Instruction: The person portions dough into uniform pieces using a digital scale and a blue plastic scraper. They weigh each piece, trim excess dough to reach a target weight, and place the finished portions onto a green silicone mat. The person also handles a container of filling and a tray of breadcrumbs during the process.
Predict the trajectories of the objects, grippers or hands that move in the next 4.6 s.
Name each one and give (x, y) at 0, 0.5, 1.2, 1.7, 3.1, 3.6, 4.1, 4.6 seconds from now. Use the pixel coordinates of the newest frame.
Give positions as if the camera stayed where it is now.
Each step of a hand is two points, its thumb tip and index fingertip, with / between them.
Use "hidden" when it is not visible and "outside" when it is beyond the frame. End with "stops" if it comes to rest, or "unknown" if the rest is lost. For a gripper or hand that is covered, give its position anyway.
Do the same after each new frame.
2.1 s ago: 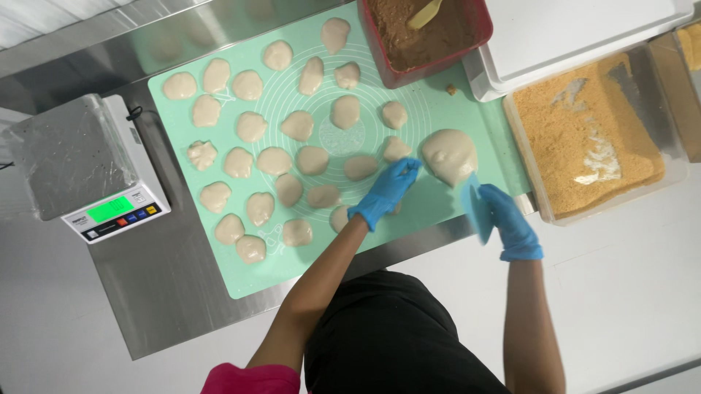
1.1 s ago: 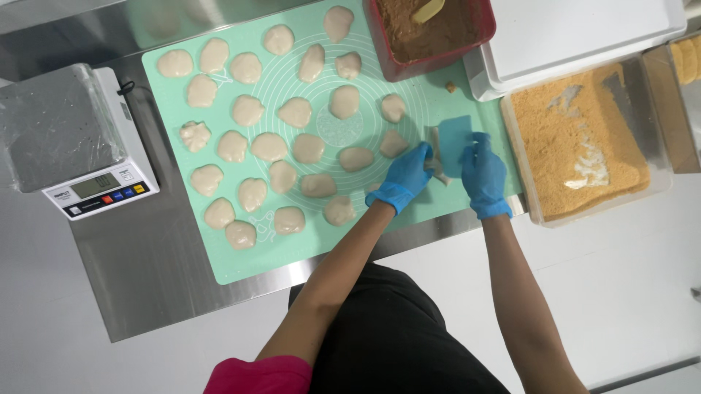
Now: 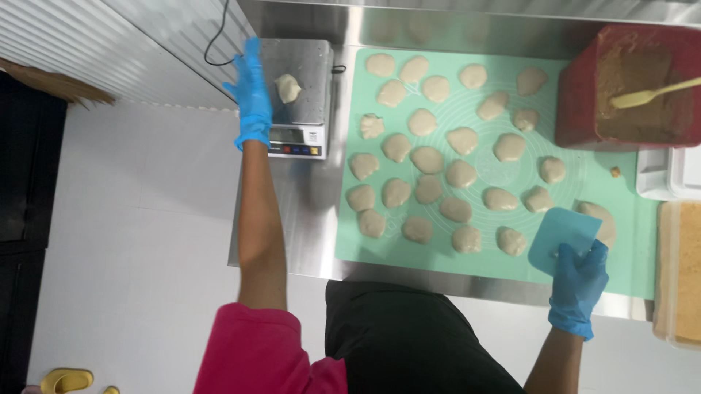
blue plastic scraper: (563, 241) (467, 195) (272, 87) (296, 85) (396, 250) (446, 306) (469, 320) (506, 316)
small dough portion: (288, 89) (288, 89) (274, 96) (279, 92) (279, 92) (276, 103) (448, 104) (452, 103)
tiny dough scrap: hidden hidden hidden (209, 129) (378, 206) (435, 254) (471, 267) (517, 267)
left hand: (259, 65)/(250, 44) (243, 116)/(229, 96) (282, 105)/(270, 86) (218, 136)/(211, 125) (333, 173)/(330, 163) (284, 113)/(272, 94) (445, 99)/(445, 90) (434, 88)/(440, 81)
right hand: (565, 250)/(577, 243) (474, 201)/(496, 172) (285, 96)/(271, 52) (305, 95)/(303, 82) (373, 213)/(375, 202) (432, 256)/(436, 251) (470, 269)/(474, 266) (515, 273)/(519, 262)

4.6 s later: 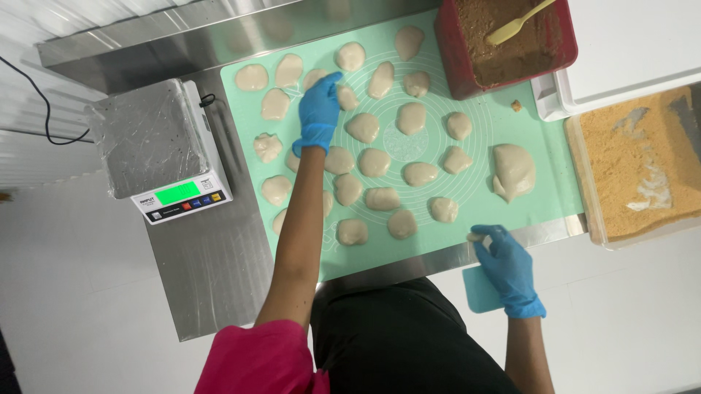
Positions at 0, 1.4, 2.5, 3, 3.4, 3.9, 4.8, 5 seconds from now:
blue plastic scraper: (482, 289) (497, 281) (489, 276) (514, 285) (550, 244) (517, 179) (473, 218) (445, 222)
oval dough portion: (314, 80) (328, 85) (334, 76) (321, 87) stops
small dough portion: hidden hidden hidden hidden hidden hidden (273, 176) (153, 165)
left hand: (335, 88)/(339, 78) (325, 88)/(327, 75) (332, 69)/(330, 56) (321, 55)/(325, 54) (347, 62)/(347, 67) (499, 190)/(498, 176) (259, 180)/(278, 172) (161, 171)/(139, 163)
right hand: (476, 244)/(476, 231) (496, 246)/(484, 245) (489, 241)/(474, 243) (524, 262)/(501, 260) (558, 252)/(555, 237) (536, 187)/(533, 180) (475, 233)/(476, 214) (445, 237)/(446, 218)

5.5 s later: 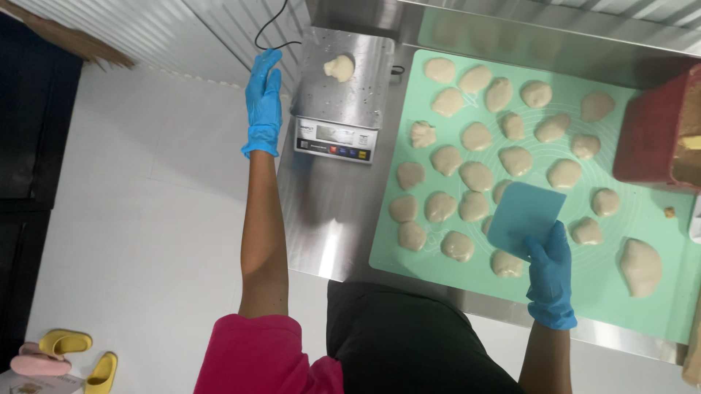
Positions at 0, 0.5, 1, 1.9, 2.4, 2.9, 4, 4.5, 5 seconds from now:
blue plastic scraper: (525, 220) (428, 148) (340, 49) (406, 225) (457, 210) (418, 141) (362, 47) (439, 246) (478, 269)
small dough portion: (340, 68) (340, 68) (335, 62) (336, 54) stops
tiny dough scrap: hidden hidden hidden (403, 179) (396, 183) (351, 104) (285, 111) (439, 197) (486, 223)
left hand: (276, 71)/(278, 52) (296, 51)/(319, 17) (325, 70)/(321, 53) (391, 182)/(397, 170) (404, 178)/(412, 175) (357, 116)/(357, 98) (286, 116)/(287, 103) (434, 192)/(443, 183) (476, 216)/(485, 217)
right hand: (527, 239)/(529, 219) (439, 166)/(454, 128) (361, 68)/(357, 19) (404, 194)/(406, 172) (444, 190)/(452, 186) (437, 149)/(437, 131) (384, 67)/(376, 36) (435, 208)/(440, 190) (482, 231)/(488, 215)

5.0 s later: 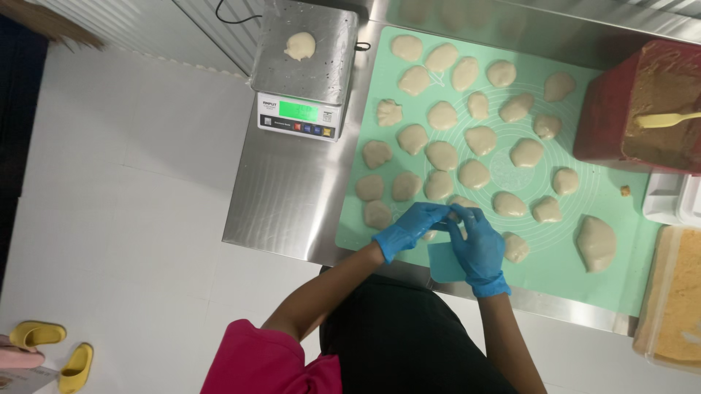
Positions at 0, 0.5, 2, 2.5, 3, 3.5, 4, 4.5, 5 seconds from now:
blue plastic scraper: (447, 263) (519, 299) (472, 276) (506, 326) (530, 350) (602, 290) (627, 278) (622, 216) (605, 261)
small dough portion: (300, 46) (300, 46) (300, 46) (314, 71) (520, 233) (576, 249) stops
tiny dough scrap: (455, 217) hidden hidden (511, 289) (552, 309) hidden hidden hidden hidden
left hand: (446, 211)/(455, 212) (294, 86)/(286, 67) (397, 189)/(403, 187) (319, 79)/(310, 57) (511, 234)/(524, 223) (597, 224)/(594, 220) (615, 268)/(611, 254) (592, 217)/(593, 211) (594, 180)/(595, 183)
right hand: (450, 224)/(456, 208) (540, 259)/(538, 259) (473, 231)/(475, 219) (520, 286)/(513, 282) (547, 316)/(551, 302) (655, 264)/(658, 263) (640, 283)/(660, 274) (615, 226)/(637, 223) (608, 265)/(619, 258)

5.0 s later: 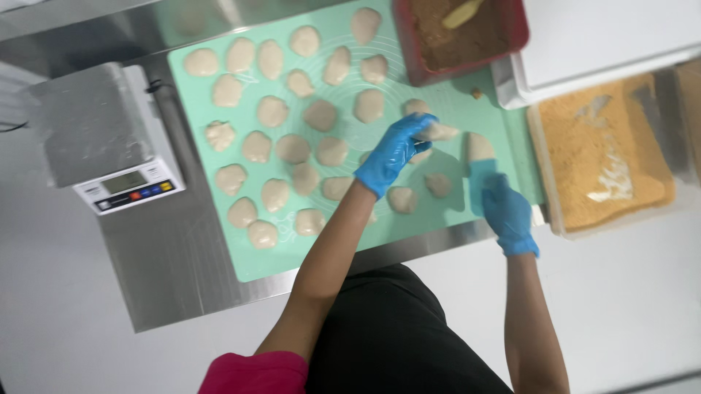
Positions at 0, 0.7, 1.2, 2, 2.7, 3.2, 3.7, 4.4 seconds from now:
blue plastic scraper: (483, 186) (376, 175) (355, 189) (337, 197) (180, 152) (103, 147) (239, 242) (278, 249)
small dough portion: (438, 132) (262, 135) (129, 137) (129, 137) (133, 142) (116, 140) (98, 138) (98, 138)
tiny dough scrap: hidden hidden hidden hidden hidden hidden (181, 230) (265, 202)
left hand: (421, 125)/(430, 125) (90, 129)/(92, 120) (56, 202)/(61, 189) (99, 167)/(74, 158) (126, 149)/(111, 129) (129, 155)/(118, 149) (173, 230)/(183, 228) (269, 200)/(279, 193)
right hand: (485, 190)/(494, 177) (377, 186)/(386, 173) (355, 196)/(361, 183) (341, 204)/(342, 194) (192, 155)/(179, 119) (127, 148)/(82, 124) (213, 212)/(209, 205) (255, 216)/(244, 204)

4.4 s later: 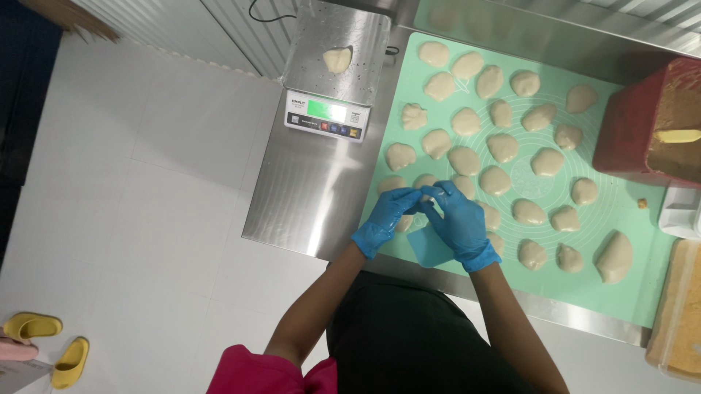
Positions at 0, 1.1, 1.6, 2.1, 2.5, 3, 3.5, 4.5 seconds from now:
blue plastic scraper: (430, 246) (416, 123) (337, 72) (421, 116) (444, 143) (431, 168) (468, 270) (627, 349)
small dough portion: (337, 60) (355, 82) (348, 72) (348, 72) (348, 72) (348, 72) (348, 72) (343, 67)
tiny dough scrap: (425, 197) hidden hidden (292, 128) hidden hidden hidden hidden
left hand: (417, 195)/(427, 194) (345, 86)/(347, 68) (319, 85)/(317, 84) (280, 118)/(288, 109) (261, 120)/(260, 111) (286, 81)/(297, 71) (486, 225)/(495, 209) (339, 61)/(319, 48)
right hand: (423, 206)/(423, 191) (423, 131)/(438, 95) (356, 89)/(349, 45) (431, 126)/(440, 94) (455, 153)/(463, 123) (457, 168)/(452, 157) (481, 233)/(496, 218) (632, 330)/(606, 330)

